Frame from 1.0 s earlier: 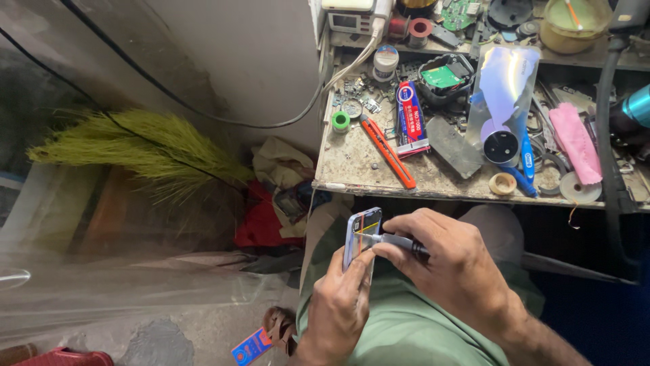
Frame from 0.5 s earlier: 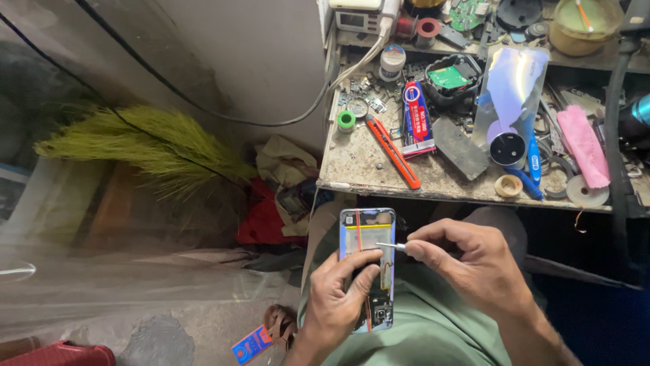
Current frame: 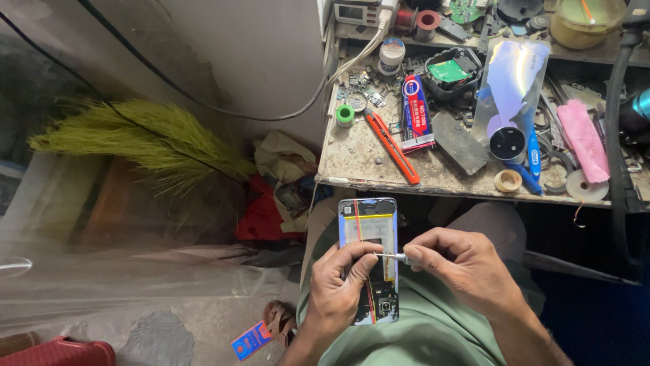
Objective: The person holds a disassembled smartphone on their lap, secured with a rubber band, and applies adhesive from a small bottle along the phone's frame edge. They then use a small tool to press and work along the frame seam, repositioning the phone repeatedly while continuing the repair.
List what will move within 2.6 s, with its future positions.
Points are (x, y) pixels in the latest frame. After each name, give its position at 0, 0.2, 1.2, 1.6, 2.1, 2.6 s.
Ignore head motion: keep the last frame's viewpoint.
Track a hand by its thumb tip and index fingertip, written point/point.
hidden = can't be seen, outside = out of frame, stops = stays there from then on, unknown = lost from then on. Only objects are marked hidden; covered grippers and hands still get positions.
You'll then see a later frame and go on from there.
small precision screwdriver: (406, 258) (407, 259) (399, 236) (406, 226) stops
left hand: (376, 260)/(379, 250) (375, 261)/(378, 255) (369, 266)/(374, 246) (370, 270)/(374, 251) stops
right hand: (415, 254)/(409, 255) (413, 257)/(410, 254) (386, 242)/(394, 224) (395, 232)/(403, 215) stops

